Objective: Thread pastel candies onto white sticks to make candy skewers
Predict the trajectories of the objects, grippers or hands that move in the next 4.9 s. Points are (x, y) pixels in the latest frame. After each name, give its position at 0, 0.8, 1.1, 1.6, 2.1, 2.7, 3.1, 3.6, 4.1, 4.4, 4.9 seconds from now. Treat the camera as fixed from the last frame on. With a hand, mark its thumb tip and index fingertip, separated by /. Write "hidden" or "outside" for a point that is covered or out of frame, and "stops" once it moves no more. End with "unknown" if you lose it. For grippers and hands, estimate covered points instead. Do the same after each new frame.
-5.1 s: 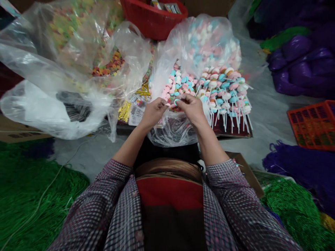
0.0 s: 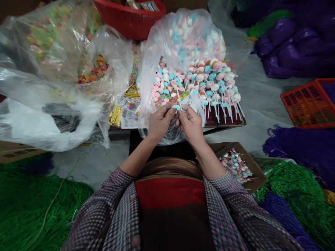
white stick: (180, 102) (189, 105) (180, 105) (186, 127) (181, 125) (182, 128) (182, 125) (188, 121) (192, 119) (192, 120) (187, 120)
blue candy: (176, 107) (182, 104) (174, 111) (168, 107) (171, 108) (176, 112) (180, 118) (187, 116) (192, 115) (192, 116) (187, 116)
pale pink candy: hidden (171, 108) (170, 107) (168, 104) (170, 105) (175, 111) (179, 115) (187, 112) (192, 112) (192, 113) (186, 113)
left hand: (176, 108)/(177, 105) (170, 105)/(171, 106) (171, 104)/(174, 108) (170, 106)/(168, 105) (173, 109)/(171, 106) (174, 114)/(176, 107) (175, 117)/(181, 112) (168, 103)/(174, 99) (165, 105)/(170, 102) (170, 101)/(167, 105) (168, 102)/(168, 105)
right hand: (176, 108)/(175, 106) (183, 104)/(183, 108) (175, 108)/(176, 111) (180, 121)/(174, 115) (180, 128)/(172, 122) (178, 127)/(173, 128) (177, 118)/(179, 129) (185, 114)/(183, 122) (191, 115)/(187, 121) (191, 115)/(187, 122) (185, 117)/(183, 124)

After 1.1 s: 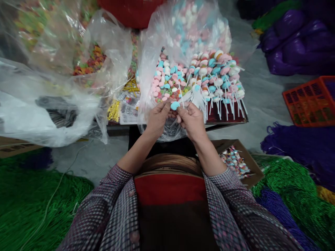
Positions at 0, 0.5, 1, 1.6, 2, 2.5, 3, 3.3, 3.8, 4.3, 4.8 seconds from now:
white stick: (182, 100) (188, 123) (182, 121) (183, 125) (183, 121) (189, 117) (194, 115) (194, 116) (189, 116) (183, 117) (182, 117)
blue candy: (175, 106) (169, 102) (172, 103) (177, 108) (181, 114) (189, 111) (194, 111) (194, 112) (188, 112) (182, 112) (181, 113)
pale pink candy: (171, 102) (169, 99) (171, 101) (176, 106) (180, 111) (189, 108) (194, 107) (194, 108) (188, 109) (181, 109) (180, 110)
left hand: (172, 99)/(175, 103) (171, 101)/(169, 100) (174, 104)/(172, 101) (174, 110)/(177, 103) (176, 113)/(182, 107) (169, 98)/(175, 94) (166, 100)/(170, 97) (170, 97)/(168, 101) (168, 98)/(168, 101) (171, 93)/(169, 95) (169, 93)/(168, 94)
right hand: (176, 104)/(177, 107) (182, 117)/(175, 111) (181, 124)/(173, 118) (179, 123)/(173, 125) (178, 114)/(180, 125) (187, 110)/(184, 118) (193, 110)/(189, 117) (192, 111)/(188, 119) (187, 113)/(183, 121) (180, 113)/(176, 120) (180, 113)/(175, 121)

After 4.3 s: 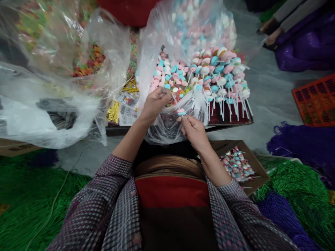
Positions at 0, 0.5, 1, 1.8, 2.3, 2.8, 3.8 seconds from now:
white stick: (183, 119) (182, 119) (179, 120) (179, 120) (186, 112) (189, 116) (184, 117)
blue candy: (182, 114) (181, 115) (178, 115) (178, 116) (186, 107) (189, 112) (183, 113)
pale pink candy: (181, 111) (180, 111) (178, 112) (178, 113) (186, 104) (189, 109) (183, 111)
red-orange gummy: hidden hidden hidden (172, 97) (185, 102) (189, 106) hidden
left hand: (170, 94)/(168, 95) (168, 93)/(167, 95) (168, 93)/(167, 94) (168, 96)/(170, 95) (172, 98)/(176, 97) (169, 98)/(169, 97) (181, 107)/(185, 107)
right hand: (180, 115)/(176, 121) (179, 115)/(175, 123) (177, 116)/(172, 122) (177, 117)/(173, 124) (183, 106)/(181, 114) (187, 111)/(183, 118) (179, 113)/(179, 123)

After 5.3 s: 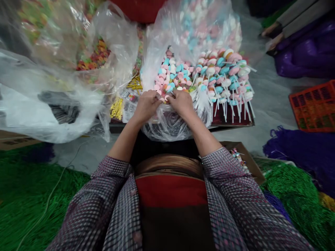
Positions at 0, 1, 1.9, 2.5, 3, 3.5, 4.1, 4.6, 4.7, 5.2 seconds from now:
white stick: hidden (184, 99) (183, 121) (183, 122) (181, 121) (197, 112) (194, 118) (187, 119) stops
blue candy: hidden (184, 94) (181, 117) (182, 117) (180, 117) (197, 109) (194, 114) (186, 116) (183, 114) (183, 114)
pale pink candy: hidden (183, 91) (180, 114) (180, 115) (178, 113) (197, 106) (194, 110) (185, 113) (182, 111) (182, 111)
red-orange gummy: hidden (182, 86) (178, 111) (178, 112) (177, 111) (196, 103) (193, 107) (184, 109) (181, 108) (181, 108)
pink candy: (163, 98) (175, 102) (170, 97) (169, 97) (173, 99) (196, 98) (192, 103) (182, 105) (179, 104) (179, 104)
left hand: (159, 101)/(159, 100) (180, 102)/(177, 100) (171, 94)/(170, 96) (171, 97)/(170, 95) (173, 102)/(173, 96) (165, 95)/(168, 89) (167, 98)/(165, 98) (166, 92)/(166, 92) (166, 92)/(166, 91) (171, 92)/(170, 92)
right hand: (169, 97)/(168, 99) (177, 95)/(178, 103) (179, 121)/(174, 127) (179, 121)/(175, 128) (177, 119)/(170, 124) (193, 110)/(189, 115) (193, 113)/(186, 119) (184, 115)/(179, 123) (181, 114)/(177, 122) (181, 113)/(177, 121)

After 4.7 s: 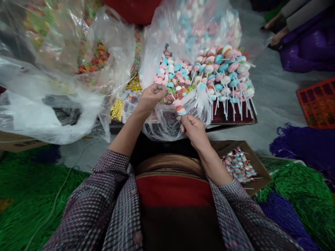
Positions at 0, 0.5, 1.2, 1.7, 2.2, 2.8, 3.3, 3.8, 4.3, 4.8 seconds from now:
white stick: (183, 117) (183, 117) (193, 134) (201, 136) (195, 135) (194, 134) (218, 124) (208, 127) (206, 128) (202, 127)
blue candy: (182, 113) (182, 113) (191, 131) (199, 132) (193, 131) (192, 130) (218, 120) (208, 123) (205, 124) (202, 124)
pale pink candy: (181, 110) (181, 110) (190, 129) (197, 129) (191, 129) (191, 127) (219, 116) (208, 121) (205, 121) (201, 122)
red-orange gummy: (180, 107) (179, 107) (188, 127) (194, 127) (189, 126) (190, 124) (219, 113) (208, 117) (205, 118) (201, 118)
pink candy: (177, 103) (177, 103) (185, 123) (192, 122) (187, 121) (188, 120) (220, 108) (208, 112) (205, 113) (200, 113)
orange gummy: hidden (170, 93) (172, 107) (178, 108) (178, 107) (183, 109) (221, 103) (208, 107) (204, 108) (200, 109)
left hand: (165, 91)/(164, 90) (169, 91)/(168, 92) (171, 106)/(170, 107) (180, 106)/(176, 107) (178, 104)/(173, 107) (178, 110)/(181, 110) (184, 110)/(187, 110) (184, 119)/(185, 119) (180, 112)/(180, 114) (169, 101)/(171, 104)
right hand: (180, 113)/(176, 121) (179, 112)/(176, 120) (190, 131)/(187, 141) (198, 133)/(194, 141) (192, 131)/(187, 140) (192, 130)/(186, 139) (214, 121)/(209, 126) (206, 124)/(200, 129) (203, 125)/(198, 131) (200, 125)/(196, 132)

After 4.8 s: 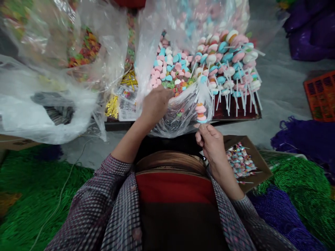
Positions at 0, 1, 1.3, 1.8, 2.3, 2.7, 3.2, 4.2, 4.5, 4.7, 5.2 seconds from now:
white stick: (202, 125) (191, 124) (192, 124) (191, 124) (190, 126) (191, 120) (196, 121) (185, 96) (190, 95) (185, 99) (188, 106)
blue candy: (202, 121) (189, 119) (190, 119) (190, 120) (189, 122) (189, 116) (195, 115) (185, 91) (190, 90) (185, 93) (187, 101)
pale pink candy: (202, 119) (188, 117) (189, 116) (188, 117) (187, 119) (187, 113) (194, 112) (184, 87) (190, 85) (185, 89) (186, 97)
red-orange gummy: (201, 115) (186, 114) (187, 113) (186, 114) (185, 116) (186, 111) (193, 109) (183, 83) (188, 81) (183, 85) (185, 92)
pink candy: (200, 109) (183, 109) (184, 109) (183, 108) (183, 111) (185, 106) (192, 104) (182, 76) (188, 74) (183, 78) (183, 85)
orange gummy: (200, 105) (181, 106) (182, 105) (181, 105) (181, 108) (182, 103) (190, 101) (180, 69) (187, 67) (181, 72) (181, 79)
yellow gummy: hidden (176, 97) (176, 97) (175, 96) (179, 101) (181, 101) (190, 99) (178, 66) (186, 64) (180, 69) (181, 76)
pink candy: hidden hidden hidden hidden hidden hidden hidden (175, 98) (179, 97) (175, 99) (165, 92)
left hand: (167, 97)/(170, 100) (175, 96)/(176, 95) (176, 97)/(175, 96) (178, 92)/(172, 97) (176, 102)/(179, 101) (173, 98)/(182, 95) (155, 89)/(156, 84) (173, 90)/(173, 92) (177, 96)/(180, 95) (173, 93)/(176, 94) (168, 89)/(169, 91)
right hand: (200, 122)/(195, 129) (187, 121)/(183, 129) (188, 120)/(184, 128) (188, 121)/(184, 129) (187, 125)/(183, 133) (186, 116)/(184, 125) (193, 118)/(190, 126) (180, 93)/(178, 100) (183, 91)/(179, 98) (177, 95)/(177, 101) (183, 103)/(181, 112)

